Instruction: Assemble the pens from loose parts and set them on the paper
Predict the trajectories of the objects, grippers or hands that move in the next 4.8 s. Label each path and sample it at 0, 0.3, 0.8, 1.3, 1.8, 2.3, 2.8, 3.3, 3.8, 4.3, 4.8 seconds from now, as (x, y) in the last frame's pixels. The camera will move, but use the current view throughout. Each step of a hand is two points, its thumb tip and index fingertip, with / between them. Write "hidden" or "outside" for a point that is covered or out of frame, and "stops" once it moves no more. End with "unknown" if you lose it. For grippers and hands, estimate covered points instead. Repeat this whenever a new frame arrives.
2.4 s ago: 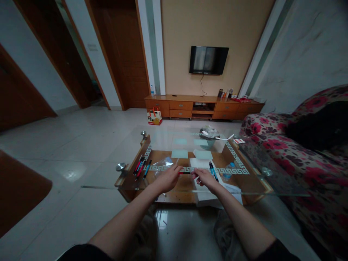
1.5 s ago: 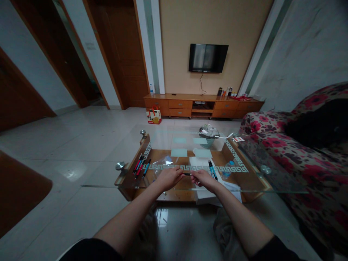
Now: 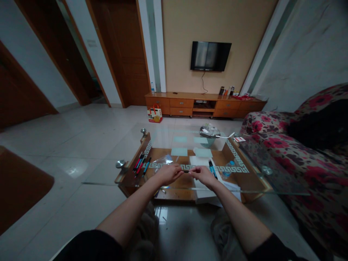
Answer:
right hand: (189, 173)/(189, 174) (192, 166)/(192, 174) (190, 169)/(191, 176) (191, 169)/(190, 169) (197, 171)/(195, 171) (194, 171)/(190, 169) (193, 171)/(190, 167) (195, 167)/(193, 170) (190, 169)/(190, 180) stops

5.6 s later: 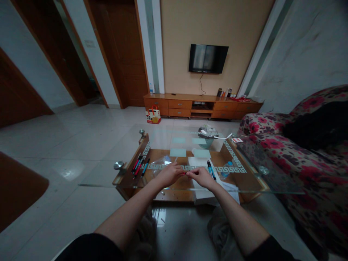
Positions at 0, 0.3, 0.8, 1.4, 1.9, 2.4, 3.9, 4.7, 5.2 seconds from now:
black pen grip section: hidden hidden hidden (187, 173) (187, 173) (187, 168) (183, 166) (186, 172) (186, 172)
left hand: (184, 175)/(185, 175) (184, 174)/(183, 176) (183, 174)/(184, 175) (184, 174)/(183, 176) (184, 174)/(181, 176) (182, 173)/(181, 173) (181, 171)/(179, 172) (183, 175)/(182, 173) (183, 175)/(182, 174)
right hand: (188, 173)/(188, 179) (188, 173)/(189, 178) (189, 172)/(189, 178) (189, 173)/(190, 178) (190, 174)/(189, 176) (194, 167)/(192, 166) (195, 172)/(191, 165) (189, 169)/(188, 174) (188, 170)/(188, 180)

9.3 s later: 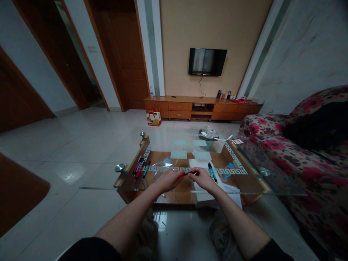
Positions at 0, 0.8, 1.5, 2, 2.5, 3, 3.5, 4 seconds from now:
black pen grip section: (187, 174) (187, 173) (188, 171) (191, 168) (195, 166) (190, 167) stops
right hand: (188, 174)/(188, 174) (189, 173)/(189, 174) (192, 171)/(191, 169) (195, 167)/(195, 164) (198, 166)/(197, 163) (191, 171)/(187, 166) stops

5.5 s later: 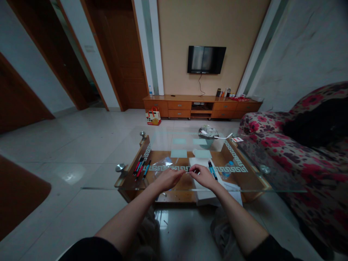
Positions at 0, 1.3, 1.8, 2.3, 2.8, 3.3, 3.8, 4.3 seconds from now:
right hand: (191, 173)/(190, 172) (197, 174)/(197, 176) (197, 175)/(196, 174) (199, 167)/(198, 168) (194, 171)/(194, 175) (201, 175)/(201, 176) stops

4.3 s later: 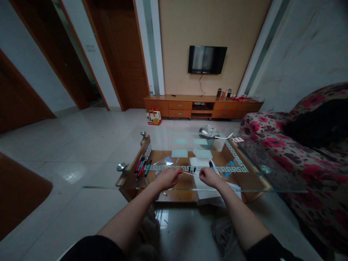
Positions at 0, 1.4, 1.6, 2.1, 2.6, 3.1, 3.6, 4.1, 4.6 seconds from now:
red pen barrel: (180, 173) (179, 169) (178, 168) (178, 164) (180, 169) stops
left hand: (179, 178)/(182, 172) (181, 169)/(185, 168) (179, 168)/(183, 165) (180, 165)/(180, 163) (180, 167)/(179, 162) (181, 169)/(181, 165) (177, 166)/(178, 161) (175, 170)/(175, 162) unknown
right hand: (202, 177)/(201, 177) (193, 174)/(189, 171) (197, 169)/(195, 165) (201, 166)/(200, 165) (201, 165)/(201, 164) (203, 173)/(200, 171) (202, 173)/(200, 171) (205, 175)/(202, 169) (202, 172)/(200, 169)

